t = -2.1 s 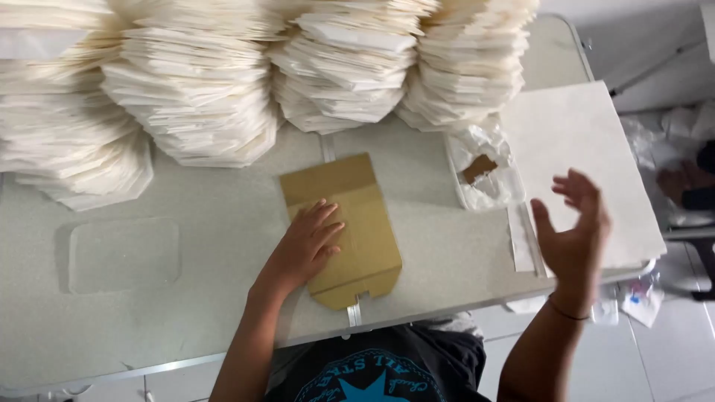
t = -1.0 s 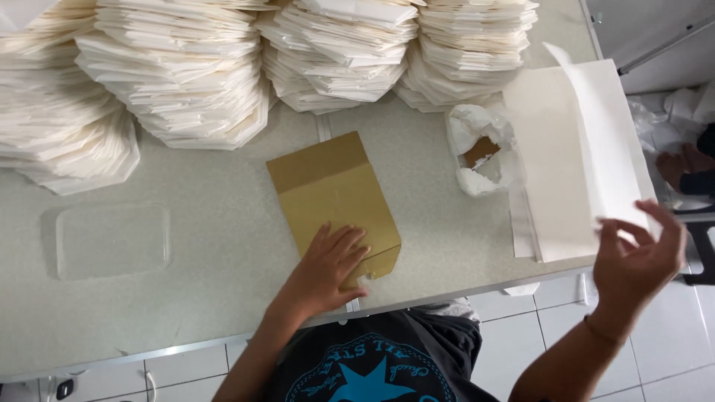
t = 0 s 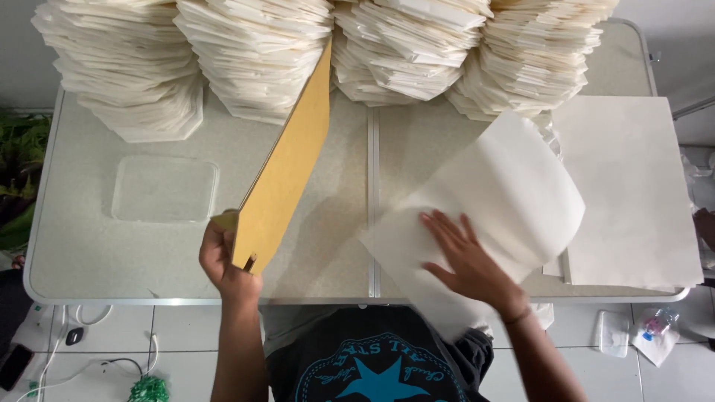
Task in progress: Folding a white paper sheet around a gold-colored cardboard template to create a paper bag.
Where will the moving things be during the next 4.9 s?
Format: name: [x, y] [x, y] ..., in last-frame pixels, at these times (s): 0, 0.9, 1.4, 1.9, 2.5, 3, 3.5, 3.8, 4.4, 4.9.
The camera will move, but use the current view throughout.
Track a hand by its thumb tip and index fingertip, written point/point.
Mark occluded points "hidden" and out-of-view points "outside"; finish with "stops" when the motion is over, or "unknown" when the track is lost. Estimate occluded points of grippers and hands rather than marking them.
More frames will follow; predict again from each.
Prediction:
gold cardboard template: [284, 162] [378, 191] [378, 196] [377, 197] [377, 193] [380, 184] stops
white paper sheet: [478, 223] [394, 233] [400, 234] [383, 229] [379, 222] stops
left hand: [231, 230]/[245, 233] [374, 240]/[366, 245] [369, 283]/[331, 225] [347, 272]/[314, 205] [358, 269]/[328, 208] [357, 258]/[330, 206] stops
right hand: [420, 268]/[421, 217] [424, 243]/[450, 203] [403, 280]/[421, 221] [414, 253]/[412, 231] [392, 268]/[424, 206] [394, 262]/[421, 202] stops

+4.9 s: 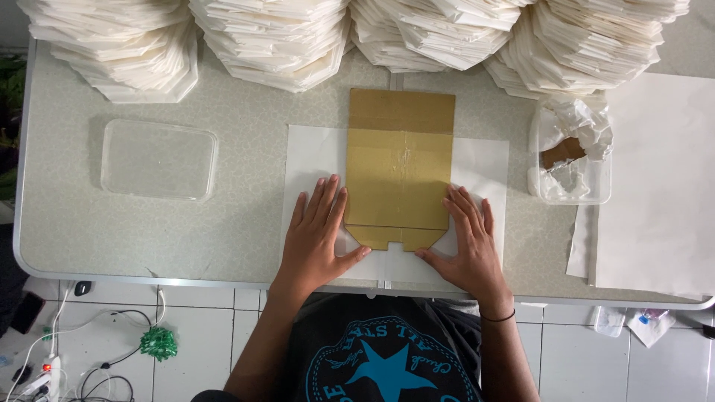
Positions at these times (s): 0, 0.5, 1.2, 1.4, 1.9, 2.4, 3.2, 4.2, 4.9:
left hand: [369, 250]/[345, 191] [369, 250]/[344, 190] [367, 250]/[343, 190] [367, 251]/[344, 191] [367, 250]/[344, 190] [326, 240]/[313, 198] [326, 227]/[278, 183] [383, 212]/[379, 167] [382, 212]/[387, 168]
right hand: [413, 254]/[442, 200] [414, 255]/[441, 202] [414, 254]/[442, 200] [413, 253]/[441, 199] [413, 252]/[442, 199] [489, 238]/[523, 217] [483, 244]/[521, 206] [425, 213]/[437, 166] [407, 208]/[420, 155]

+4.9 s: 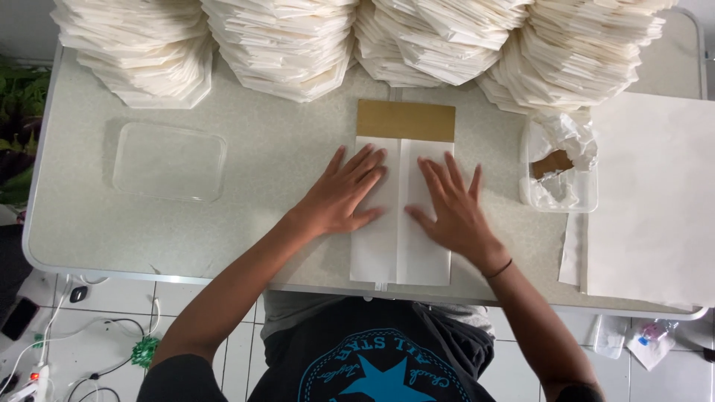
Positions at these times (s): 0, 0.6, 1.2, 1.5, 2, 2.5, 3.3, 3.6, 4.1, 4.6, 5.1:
left hand: [380, 214]/[386, 173] [387, 192]/[395, 166] [386, 191]/[401, 170] [388, 194]/[404, 171] [388, 195]/[405, 175] [388, 195]/[405, 176] [384, 196]/[403, 176] [385, 196]/[402, 177] [387, 195]/[405, 177] [387, 198]/[392, 166] [376, 189]/[370, 142]
right hand: [404, 210]/[417, 160] [399, 198]/[404, 144] [401, 199]/[414, 141] [402, 201]/[410, 145] [409, 195]/[434, 140] [426, 221]/[454, 167] [418, 313]/[442, 257] [436, 354]/[444, 294] [414, 208]/[429, 152] [392, 212]/[398, 146] [392, 211]/[400, 144]

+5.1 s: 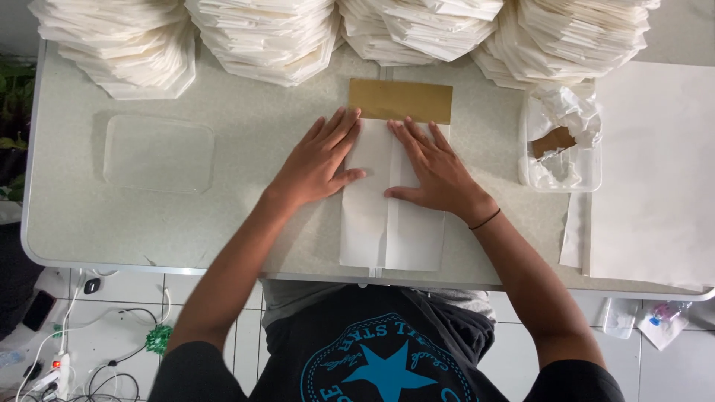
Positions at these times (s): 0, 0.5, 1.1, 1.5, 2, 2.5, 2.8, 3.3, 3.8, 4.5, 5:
left hand: [367, 174]/[360, 125] [345, 279]/[357, 218] [358, 237]/[366, 218] [381, 189]/[381, 157] [381, 186]/[381, 157] [383, 182]/[382, 155] [383, 181]/[382, 154] [381, 182]/[381, 154] stops
right hand: [385, 196]/[391, 126] [385, 195]/[390, 126] [386, 197]/[386, 131] [384, 193]/[384, 133] [402, 283]/[387, 221] [465, 258]/[518, 253] [506, 242]/[552, 227] [410, 244]/[418, 210] [412, 239]/[411, 208] [409, 236]/[422, 183] [510, 184]/[556, 149]

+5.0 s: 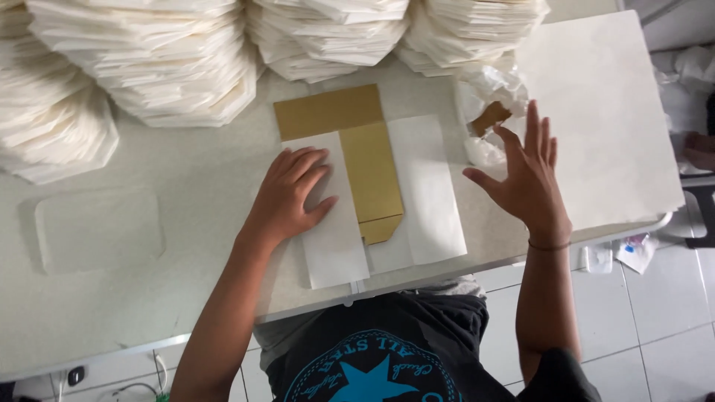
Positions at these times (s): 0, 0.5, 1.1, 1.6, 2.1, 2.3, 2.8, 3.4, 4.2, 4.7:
right hand: [461, 174]/[494, 131] [462, 170]/[486, 130] [585, 189]/[521, 141] [347, 185]/[335, 147] [343, 190]/[329, 150] [343, 179]/[334, 136] [346, 190]/[333, 148] [348, 186]/[341, 140] [337, 184]/[327, 131] [352, 213]/[331, 168]

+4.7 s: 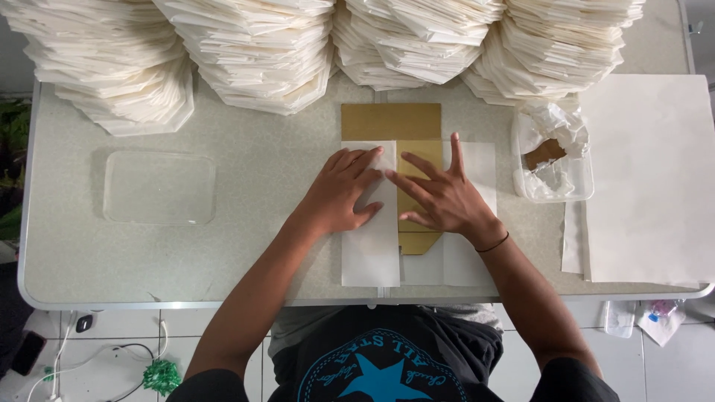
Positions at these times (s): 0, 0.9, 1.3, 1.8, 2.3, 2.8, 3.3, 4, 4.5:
right hand: [397, 219]/[385, 172] [543, 182]/[610, 148] [519, 183]/[591, 153] [517, 184]/[571, 159] [607, 207]/[527, 172] [404, 177]/[400, 157] [406, 188]/[398, 181] [418, 185]/[397, 181] [420, 196]/[398, 193]

